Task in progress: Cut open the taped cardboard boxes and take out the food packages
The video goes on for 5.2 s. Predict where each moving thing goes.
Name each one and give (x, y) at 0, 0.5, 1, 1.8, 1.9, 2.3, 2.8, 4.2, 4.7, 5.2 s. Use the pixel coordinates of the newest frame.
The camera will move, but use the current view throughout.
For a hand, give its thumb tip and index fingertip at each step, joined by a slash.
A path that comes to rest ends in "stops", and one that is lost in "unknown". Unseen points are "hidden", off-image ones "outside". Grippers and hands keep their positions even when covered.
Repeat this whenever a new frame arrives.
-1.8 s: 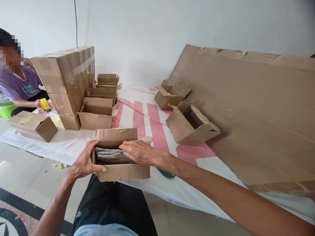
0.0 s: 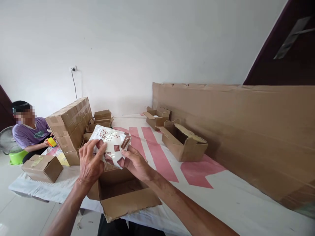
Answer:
white Super Meal food packets: (110, 145) (107, 141) (105, 141) (107, 147) (107, 147) (106, 145) (106, 145) (153, 150) (153, 152) (148, 154)
small open cardboard box: (90, 141) (90, 141) (90, 141) (90, 141) (90, 141) (90, 141) (90, 141) (99, 144) (101, 140) (102, 137)
left hand: (99, 155)/(104, 144) (100, 156)/(94, 140) (100, 151)/(96, 139) (102, 157)/(98, 145) (101, 157)/(98, 144) (101, 156)/(97, 143) (101, 157)/(97, 148) (103, 152)/(101, 159) unknown
right hand: (121, 149)/(116, 147) (121, 138)/(117, 130) (114, 140)/(114, 131) (113, 145)/(112, 140) (113, 145)/(112, 139) (112, 144)/(112, 137) (111, 146)/(112, 139) (155, 155)/(155, 151) (154, 157)/(156, 152) (151, 158)/(150, 156)

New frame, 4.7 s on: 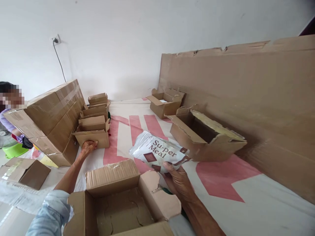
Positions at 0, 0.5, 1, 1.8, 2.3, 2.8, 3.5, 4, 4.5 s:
open cardboard box with torn flaps: (123, 205) (123, 205) (123, 205) (123, 205) (123, 205) (118, 203) (118, 197) stops
white Super Meal food packets: (157, 152) (151, 154) (124, 150) (92, 144) (92, 147) stops
right hand: (160, 162)/(161, 153) (155, 162)/(154, 157) (130, 159)/(127, 152) (141, 166)/(138, 161) (166, 191)/(161, 183) (165, 191)/(166, 193) (163, 184)/(160, 182) (163, 185)/(163, 186) (165, 186)/(163, 183)

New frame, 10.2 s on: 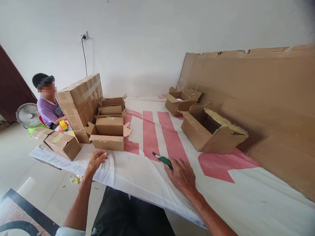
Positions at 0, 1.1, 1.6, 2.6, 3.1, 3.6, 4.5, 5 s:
open cardboard box with torn flaps: (108, 137) (107, 129) (109, 123) stops
small taped cardboard box: (62, 145) (62, 145) (62, 145) (62, 145) (62, 145) (62, 145) (95, 156) (115, 161)
left hand: (109, 153)/(107, 154) (111, 132)/(109, 139) (113, 126)/(111, 133) unknown

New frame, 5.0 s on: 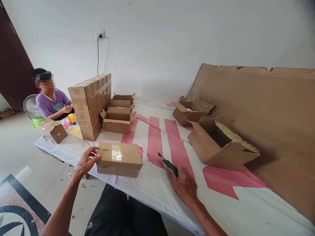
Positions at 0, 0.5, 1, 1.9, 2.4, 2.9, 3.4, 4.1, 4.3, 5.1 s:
green utility knife: (169, 165) (150, 156) (153, 158) (156, 154) (139, 149) (142, 149) (122, 145) (133, 152) (137, 155) (145, 159)
small taped cardboard box: (119, 159) (124, 160) (126, 162) (128, 163) (129, 163) (129, 164) (131, 165) (135, 167) (136, 169) (142, 177)
left hand: (100, 155)/(99, 150) (103, 154)/(102, 153) (105, 157)/(104, 156) (105, 157)/(106, 156) (107, 158)/(109, 158) (109, 160)/(110, 160) (110, 164)/(110, 162) (112, 167)/(113, 163) (115, 171)/(115, 164) (118, 180)/(118, 171)
right hand: (168, 167)/(170, 169) (150, 159)/(147, 160) (152, 161)/(150, 162) (157, 156)/(154, 158) (141, 149)/(141, 156) (144, 151)/(142, 154) (121, 155)/(123, 148) (133, 154)/(135, 159) (138, 157)/(141, 163) (145, 161)/(146, 167)

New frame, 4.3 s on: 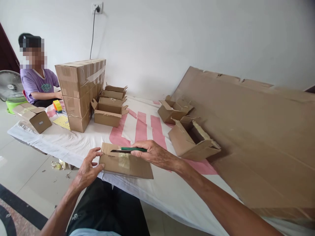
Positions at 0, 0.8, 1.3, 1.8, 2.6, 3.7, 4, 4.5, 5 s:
green utility knife: (130, 150) (143, 152) (146, 153) (149, 155) (157, 149) (184, 150) (189, 155) (263, 181) (263, 181)
small taped cardboard box: (125, 163) (130, 170) (129, 167) (130, 167) (132, 164) (134, 160) (135, 159) (139, 161) (139, 155)
left hand: (105, 165)/(105, 158) (107, 174)/(107, 166) (106, 170)/(107, 164) (107, 170)/(107, 164) (111, 169)/(110, 159) (114, 161)/(119, 154) (115, 159)/(120, 147) (121, 163)/(122, 165) (123, 166)/(122, 159)
right hand: (131, 152)/(132, 157) (138, 156)/(137, 162) (141, 155)/(144, 163) (142, 159)/(141, 164) (146, 153)/(151, 161) (158, 153)/(165, 159) (171, 157)/(168, 159) (156, 156)/(154, 147) (148, 139)/(147, 142)

